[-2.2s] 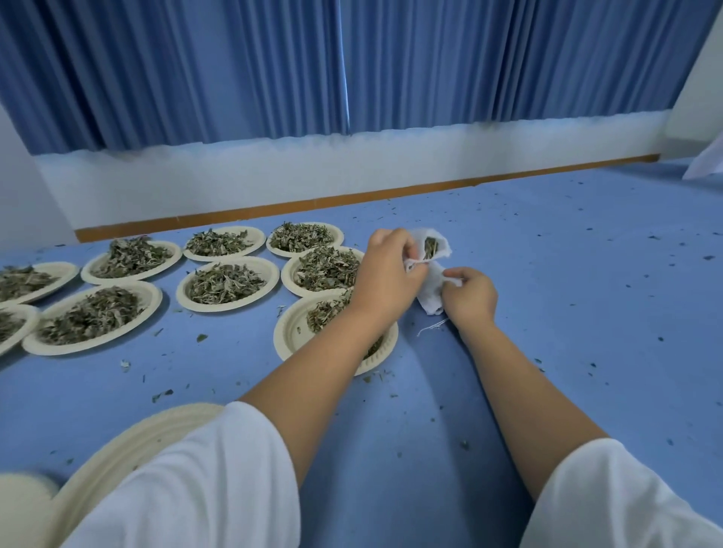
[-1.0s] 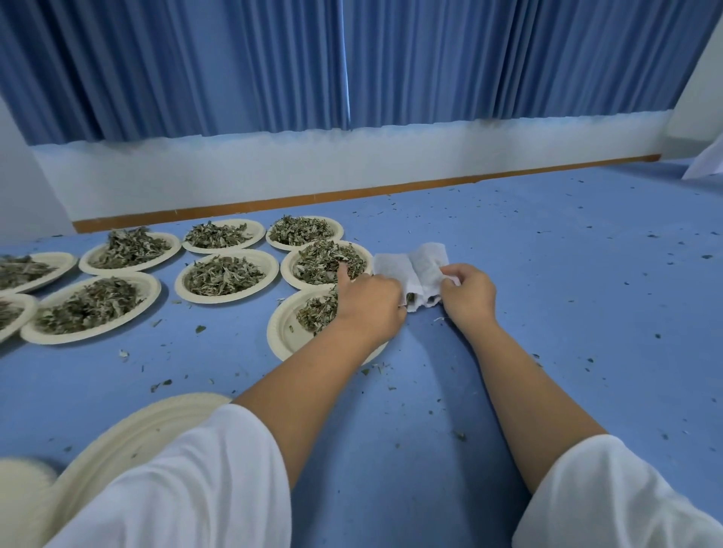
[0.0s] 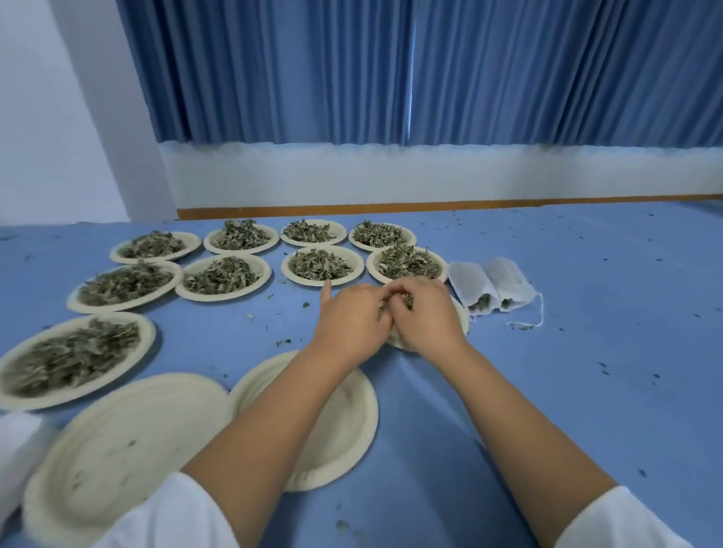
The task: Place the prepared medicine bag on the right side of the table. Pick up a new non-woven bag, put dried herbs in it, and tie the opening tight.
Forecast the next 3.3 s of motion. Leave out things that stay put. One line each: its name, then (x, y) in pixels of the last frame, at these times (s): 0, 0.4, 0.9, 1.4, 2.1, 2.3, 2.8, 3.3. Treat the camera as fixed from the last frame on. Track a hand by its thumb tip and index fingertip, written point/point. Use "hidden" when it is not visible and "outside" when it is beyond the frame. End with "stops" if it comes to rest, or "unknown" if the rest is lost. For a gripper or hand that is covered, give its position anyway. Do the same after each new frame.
empty paper plate: (316, 420) (308, 413) (279, 396) (158, 436) (127, 462) stops
paper plate of dried herbs: (322, 266) (322, 266) (322, 266) (322, 266) (322, 266) (322, 266) (320, 264) (296, 316)
left hand: (384, 301)/(395, 292) (227, 350)/(242, 340) (191, 346)/(195, 372) (132, 368)/(144, 354) (175, 362)/(188, 349) (205, 343)/(222, 342) (213, 329)/(225, 330) (213, 338)/(227, 337)
right hand: (397, 298)/(383, 295) (303, 364)/(304, 342) (292, 338)/(281, 334) (223, 359)/(211, 356) (233, 346)/(224, 363) (288, 311)/(295, 303) (301, 302)/(312, 298) (288, 337)/(293, 339)

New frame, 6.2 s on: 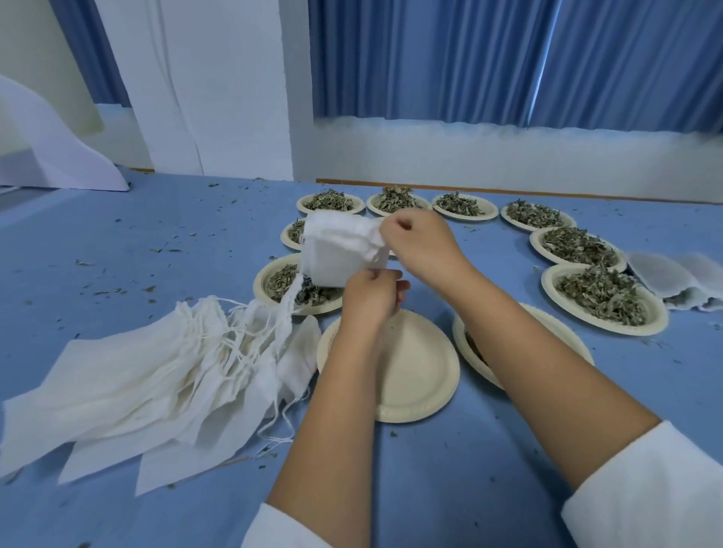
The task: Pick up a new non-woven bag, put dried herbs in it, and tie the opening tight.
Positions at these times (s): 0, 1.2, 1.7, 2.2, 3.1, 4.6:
white non-woven drawstring bag: (342, 246) (457, 246) (433, 252) (429, 253) (448, 257) (456, 297)
flat white non-woven bag: (333, 258) (414, 273) (306, 281) (317, 311) stops
left hand: (388, 278)/(402, 279) (397, 264)/(393, 291) (346, 276)/(347, 272) (390, 263)/(409, 254) (454, 257)/(462, 259) (454, 273)/(456, 285)
right hand: (389, 230)/(397, 244) (503, 240)/(489, 243) (478, 249)/(468, 253) (471, 249)/(464, 252) (477, 255)/(479, 266) (483, 297)/(498, 293)

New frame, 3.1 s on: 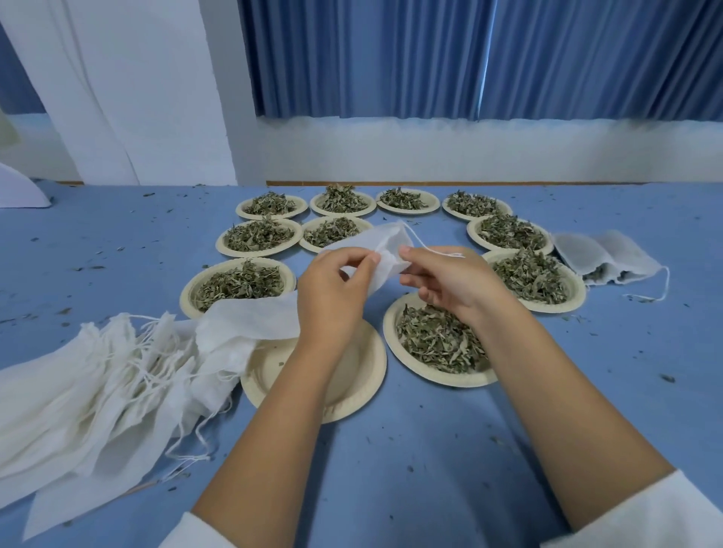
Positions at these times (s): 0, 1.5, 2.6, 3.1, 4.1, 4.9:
white non-woven drawstring bag: (367, 253) (379, 292) (376, 300) (377, 300) (390, 305) (385, 296)
pinch of dried herbs: hidden hidden (430, 321) (435, 303) (424, 271) (414, 283)
left hand: (372, 252)/(379, 254) (375, 269)/(376, 280) (393, 278)/(394, 279) (383, 280)/(388, 276) (397, 278)/(413, 286) (401, 269)/(411, 272)
right hand: (396, 249)/(400, 259) (407, 290)/(418, 284) (415, 347)/(411, 310) (417, 311)/(423, 297) (420, 269)/(420, 265) (423, 274)/(415, 264)

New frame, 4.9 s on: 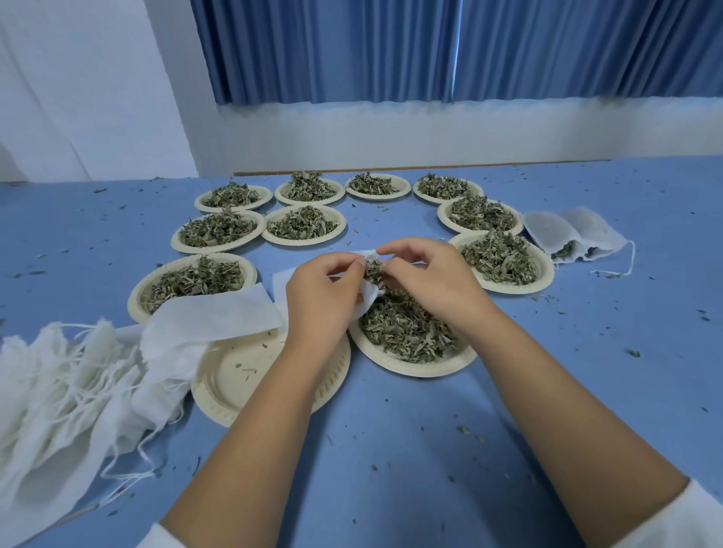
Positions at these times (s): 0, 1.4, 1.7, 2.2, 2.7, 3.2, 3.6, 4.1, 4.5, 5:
white non-woven drawstring bag: (345, 287) (366, 281) (370, 281) (374, 278) (362, 280) (361, 279) (367, 279) (368, 289) (377, 287) (379, 285)
pinch of dried herbs: hidden hidden hidden hidden (390, 310) (404, 284) (419, 251) (388, 257) (385, 273) (389, 268)
left hand: (360, 257)/(371, 260) (361, 251)/(367, 249) (363, 254)/(371, 254) (369, 260)/(377, 256) (353, 255)/(359, 253) (349, 254)/(355, 251) (357, 253)/(360, 255) (363, 253)/(375, 253) (374, 256)/(382, 258) (374, 256)/(384, 256)
right hand: (383, 261)/(375, 251) (385, 264)/(381, 263) (390, 252)/(383, 257) (375, 274)/(374, 274) (379, 327)/(375, 299) (393, 292)/(392, 268) (414, 245)/(421, 230) (386, 264)/(396, 249) (388, 273)/(381, 269) (384, 267)/(398, 259)

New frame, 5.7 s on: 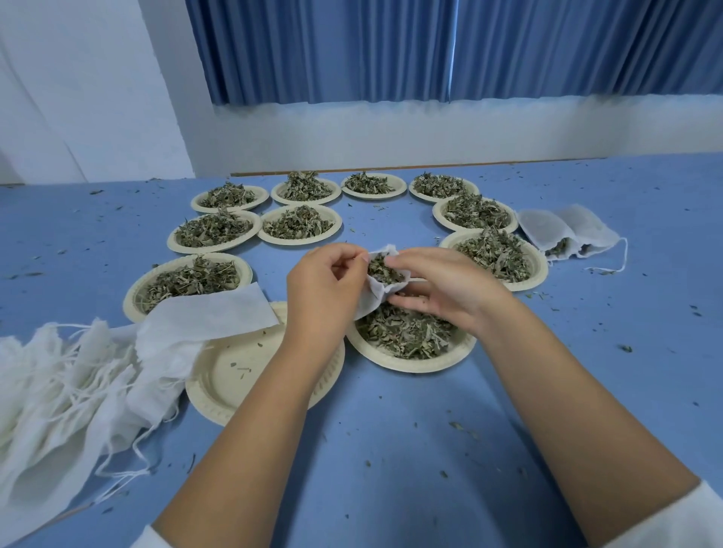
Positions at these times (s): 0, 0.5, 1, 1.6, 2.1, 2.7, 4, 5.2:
white non-woven drawstring bag: (373, 282) (373, 282) (366, 283) (367, 284) (367, 283) (367, 291) (368, 282) (357, 272)
pinch of dried herbs: hidden hidden (413, 324) (415, 305) (419, 289) (390, 245) (386, 278) (372, 278)
right hand: (380, 263)/(380, 262) (379, 272)/(376, 278) (405, 342)/(397, 317) (404, 320)/(396, 291) (405, 289)/(409, 279) (385, 240)/(392, 227) (378, 275)/(385, 267) (369, 285)/(372, 284)

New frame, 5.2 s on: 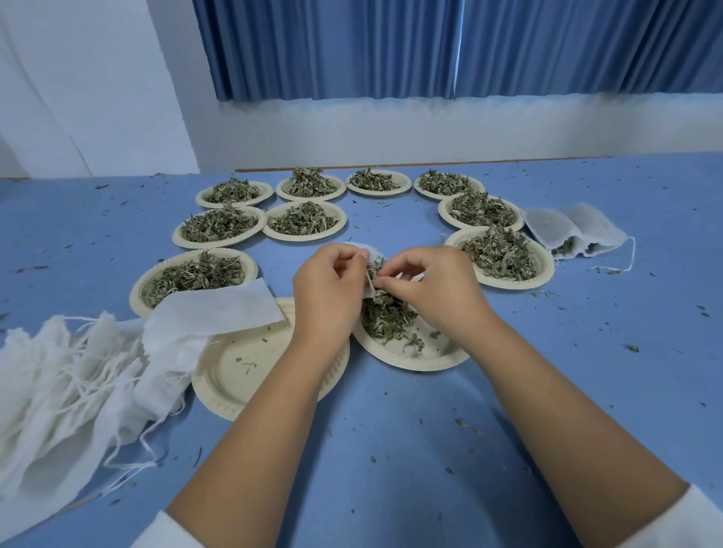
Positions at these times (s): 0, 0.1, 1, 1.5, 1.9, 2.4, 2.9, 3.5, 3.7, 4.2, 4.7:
white non-woven drawstring bag: (363, 269) (330, 263) (378, 275) (375, 272) (371, 269) (351, 270) (369, 269) (377, 272) (373, 272) (367, 269) (358, 266)
pinch of dried herbs: (378, 275) (381, 273) (389, 286) (387, 286) (392, 277) (385, 273) (377, 269) hidden hidden hidden hidden
left hand: (360, 250)/(368, 255) (366, 251)/(375, 257) (377, 259)/(384, 263) (367, 259)/(376, 266) (360, 256)/(369, 263) (377, 265)/(392, 268) (355, 246)/(364, 250) (368, 259)/(380, 265) (361, 253)/(372, 261) (346, 247)/(356, 254) (335, 242)/(346, 248)
right hand: (375, 281)/(378, 280) (378, 283)/(375, 283) (406, 255)/(402, 256) (409, 259)/(428, 267) (381, 298)/(408, 273) (389, 274)/(389, 266) (393, 259)/(384, 262) (379, 283)/(369, 293) (376, 272)/(370, 272) (398, 261)/(391, 267) (368, 331)/(364, 303)

